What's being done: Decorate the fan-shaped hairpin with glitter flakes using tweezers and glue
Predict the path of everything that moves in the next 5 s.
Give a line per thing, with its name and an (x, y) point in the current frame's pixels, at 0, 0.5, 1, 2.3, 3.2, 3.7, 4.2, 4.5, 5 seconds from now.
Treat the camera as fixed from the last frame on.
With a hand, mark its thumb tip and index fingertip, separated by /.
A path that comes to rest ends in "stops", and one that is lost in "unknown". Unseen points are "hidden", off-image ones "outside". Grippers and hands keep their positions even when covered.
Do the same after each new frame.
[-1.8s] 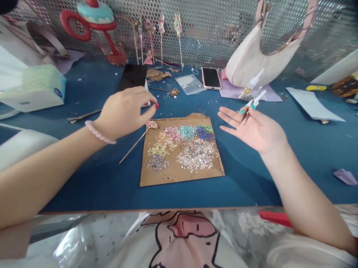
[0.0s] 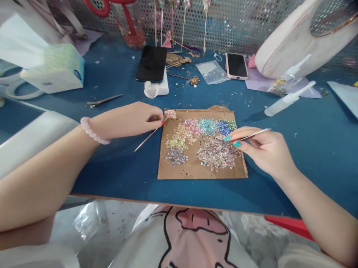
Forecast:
pink fan-shaped hairpin with gold stick: (168, 118) (170, 125) (170, 135) (165, 117) (167, 119) (166, 117) (162, 112) (158, 109) (159, 115)
metal tweezers: (246, 138) (236, 135) (209, 113) (206, 108) (196, 107) (196, 107) (196, 108) (197, 108) (199, 106)
left hand: (163, 122)/(154, 128) (162, 133)/(160, 140) (163, 136)/(174, 139) (165, 123)/(169, 119) (165, 124)/(170, 124) (165, 124)/(171, 121) (162, 118)/(166, 103) (160, 114)/(165, 101) (163, 120)/(168, 106)
right hand: (235, 142)/(231, 141) (227, 139)/(223, 138) (203, 121)/(199, 120) (198, 113)/(197, 114) (188, 110)/(187, 112) (187, 111)/(187, 113) (187, 111)/(187, 113) (188, 112)/(187, 114) (192, 112)/(189, 112)

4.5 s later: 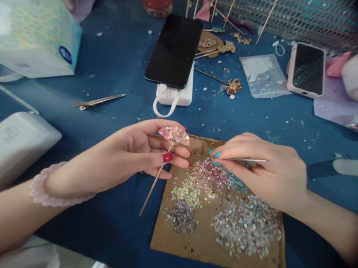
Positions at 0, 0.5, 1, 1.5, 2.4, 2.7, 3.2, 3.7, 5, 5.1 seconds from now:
pink fan-shaped hairpin with gold stick: (172, 143) (171, 151) (169, 145) (167, 145) (166, 150) (167, 150) (167, 153) (170, 157) (173, 165) (173, 165)
metal tweezers: (237, 159) (243, 158) (275, 163) (286, 204) (275, 198) (277, 201) (279, 202) (276, 204) (277, 209) (275, 207)
left hand: (173, 157)/(184, 134) (175, 164)/(187, 138) (177, 154)/(183, 141) (172, 159)/(183, 140) (173, 159)/(185, 147) (173, 158)/(186, 146) (169, 165)/(188, 151) (171, 171)/(193, 154) (177, 176)/(193, 162) (177, 176)/(193, 162)
right hand: (219, 159)/(216, 162) (225, 161)/(221, 160) (250, 163)/(250, 164) (264, 199)/(258, 200) (252, 193)/(250, 194) (257, 195)/(250, 196) (258, 194)/(252, 198) (255, 196)/(248, 197) (253, 200)/(247, 201) (252, 197)/(246, 200)

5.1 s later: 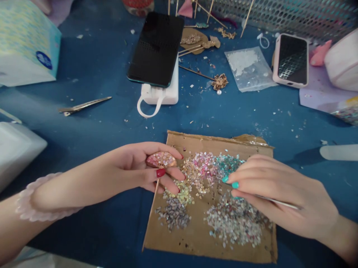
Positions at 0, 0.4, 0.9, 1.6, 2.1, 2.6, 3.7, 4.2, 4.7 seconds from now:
pink fan-shaped hairpin with gold stick: (161, 165) (162, 166) (161, 167) (163, 170) (161, 164) (159, 157) (209, 177) (212, 175) hidden
metal tweezers: (259, 197) (260, 191) (259, 191) (260, 196) (246, 208) (216, 230) (236, 233) (229, 211) (283, 182)
left hand: (165, 175)/(181, 160) (164, 176)/(181, 162) (161, 177)/(182, 162) (168, 176)/(178, 167) (163, 168)/(181, 158) (164, 160)/(175, 154) (221, 195)/(236, 180) (255, 261)/(230, 213) unknown
right hand: (238, 189)/(233, 192) (238, 187)/(237, 191) (242, 187)/(237, 190) (238, 192)/(235, 194) (247, 229)/(236, 228) outside/(198, 256) (219, 259)/(214, 249) (230, 249)/(240, 245) (268, 174)/(242, 159)

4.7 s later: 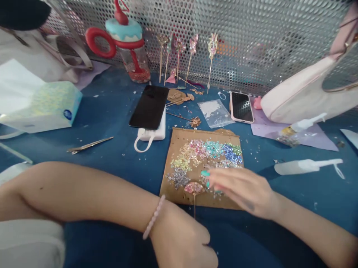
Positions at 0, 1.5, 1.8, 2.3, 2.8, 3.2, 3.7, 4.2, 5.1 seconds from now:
metal tweezers: (232, 194) (242, 152) (244, 153) (235, 152) (230, 153) (229, 154) stops
right hand: (224, 189)/(207, 180) (226, 152)/(226, 153) (226, 152)/(225, 154) (224, 152)/(222, 154) (221, 153)/(218, 153) (220, 154)/(217, 155) (221, 155)/(218, 157) (221, 155)/(219, 156) (220, 153)/(216, 156)

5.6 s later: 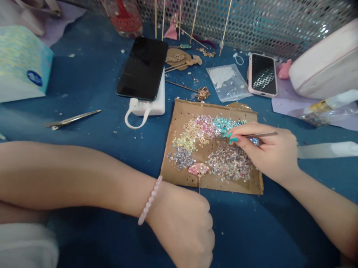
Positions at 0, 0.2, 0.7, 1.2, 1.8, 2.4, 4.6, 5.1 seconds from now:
metal tweezers: (248, 136) (247, 134) (249, 136) (246, 136) (246, 140) (246, 139) (240, 137) (242, 137)
left hand: (204, 247)/(188, 248) (203, 247)/(187, 248) (198, 256)/(184, 251) (224, 257)/(210, 254) (203, 267)/(190, 257) (201, 267)/(187, 256) (215, 267)/(221, 251) (207, 265)/(195, 263)
right hand: (235, 134)/(231, 138) (236, 134)/(231, 138) (233, 136)/(230, 140) (231, 136)/(228, 141) (230, 143)/(228, 144) (229, 143)/(228, 144) (226, 140)/(222, 140) (227, 140)/(222, 141)

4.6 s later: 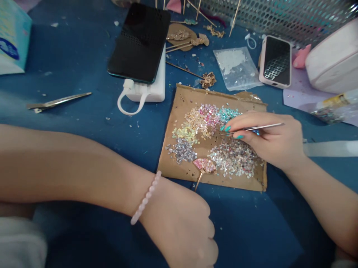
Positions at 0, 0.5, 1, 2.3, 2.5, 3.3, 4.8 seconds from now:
metal tweezers: (249, 130) (251, 130) (251, 132) (260, 180) (260, 180) (260, 180) (284, 179)
left hand: (211, 259)/(218, 244) (204, 259)/(192, 256) (197, 262)/(185, 252) (189, 258)/(180, 250) (187, 260)/(179, 252) (188, 262)/(180, 255) (225, 225)/(223, 217)
right hand: (232, 133)/(227, 132) (233, 133)/(228, 134) (233, 134)/(229, 136) (245, 187)/(241, 182) (244, 189)/(240, 183) (244, 189)/(239, 182) (256, 175)/(253, 176)

